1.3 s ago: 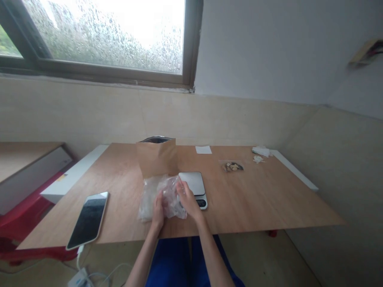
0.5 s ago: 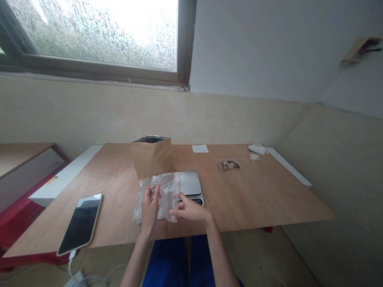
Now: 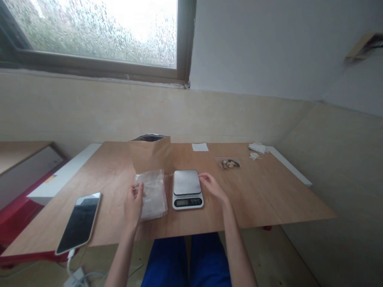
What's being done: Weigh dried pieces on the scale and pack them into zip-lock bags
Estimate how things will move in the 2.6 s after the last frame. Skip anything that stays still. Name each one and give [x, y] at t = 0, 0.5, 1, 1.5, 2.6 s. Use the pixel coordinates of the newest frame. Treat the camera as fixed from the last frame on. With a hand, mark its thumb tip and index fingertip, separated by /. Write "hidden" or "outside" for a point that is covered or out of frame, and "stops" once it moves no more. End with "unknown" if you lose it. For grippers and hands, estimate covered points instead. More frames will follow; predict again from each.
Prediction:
clear zip-lock bag: [228, 163] [228, 162] [211, 184] [180, 200] [189, 191]
bunch of dried peel pieces: [229, 163] [229, 163] [214, 187] [182, 204] [189, 188]
left hand: [143, 185]/[142, 187] [160, 192]/[158, 182] [166, 186]/[167, 181] [181, 189]/[176, 200] [171, 190]/[168, 203]
right hand: [201, 177]/[200, 176] [222, 166]/[221, 163] [226, 175]/[220, 175] [195, 181]/[196, 182] [204, 181]/[207, 191]

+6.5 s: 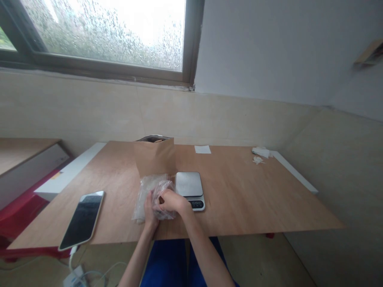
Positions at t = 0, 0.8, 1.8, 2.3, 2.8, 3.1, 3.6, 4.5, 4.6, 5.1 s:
clear zip-lock bag: [162, 196] [160, 194] [160, 194] [160, 195] [161, 195] [161, 196] [164, 195] [155, 197] stops
bunch of dried peel pieces: hidden [159, 153] [151, 131] [148, 136] hidden hidden hidden hidden hidden hidden

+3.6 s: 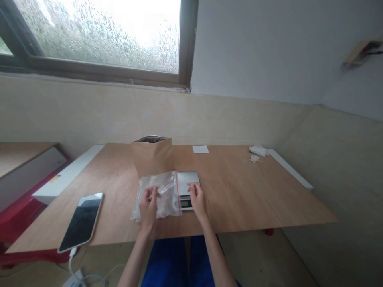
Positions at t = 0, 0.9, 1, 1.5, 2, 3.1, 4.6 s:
clear zip-lock bag: [163, 195] [155, 196] stops
left hand: [155, 189]/[156, 192] [161, 196]/[160, 185] [162, 196]/[160, 185] [162, 195]/[160, 185] [162, 195]/[160, 187] [162, 141]/[159, 143] [174, 141]/[174, 138]
right hand: [193, 185]/[187, 186] [198, 207]/[190, 204] [199, 206]/[191, 204] [205, 196]/[198, 195] [221, 187]/[221, 182] stops

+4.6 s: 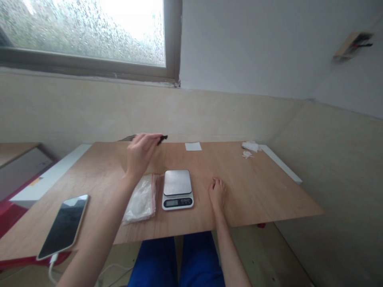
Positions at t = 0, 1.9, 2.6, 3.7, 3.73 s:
dark dried peel piece: [162, 140] [177, 181] stops
brown dried peel piece: hidden hidden [144, 135] [172, 186] [171, 186]

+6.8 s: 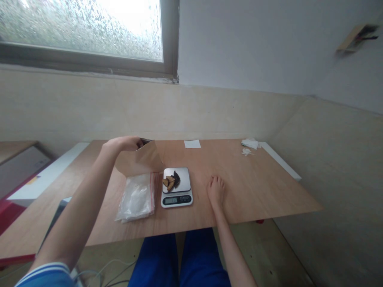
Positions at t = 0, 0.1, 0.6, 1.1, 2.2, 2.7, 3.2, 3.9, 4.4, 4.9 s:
small dark dried peel piece: hidden hidden [156, 142] [184, 187] [203, 183] stops
pale dried peel piece: hidden hidden hidden hidden hidden hidden hidden [170, 151] [183, 182] [183, 182]
left hand: [138, 146]/[142, 144] [135, 149]/[142, 148] [153, 144]/[157, 138] [183, 187]/[183, 179] [137, 144]/[138, 146] unknown
right hand: [213, 181]/[212, 178] [213, 181]/[212, 178] [211, 180]/[206, 179] [186, 184]/[187, 179] [206, 183]/[204, 180] stops

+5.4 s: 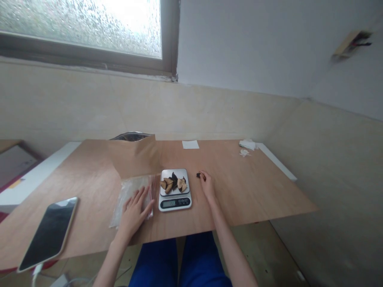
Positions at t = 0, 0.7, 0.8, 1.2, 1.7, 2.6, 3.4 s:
clear zip-lock bag: [134, 199] [146, 191] [151, 190] [154, 184] [153, 185] [155, 187] [146, 189]
pale dried peel piece: [182, 185] [182, 185] [182, 185] [182, 185] [183, 184] [161, 189] [147, 190]
left hand: [150, 201]/[148, 188] [148, 193]/[147, 193] [150, 193]/[148, 192] [139, 177]/[138, 182] [145, 176]/[143, 183] [146, 179]/[147, 188] [137, 183]/[138, 190]
right hand: [201, 175]/[198, 172] [156, 193]/[155, 190] [156, 190]/[155, 190] [181, 178]/[178, 177] [181, 184]/[185, 180] [172, 174]/[166, 175] [165, 189]/[165, 185]

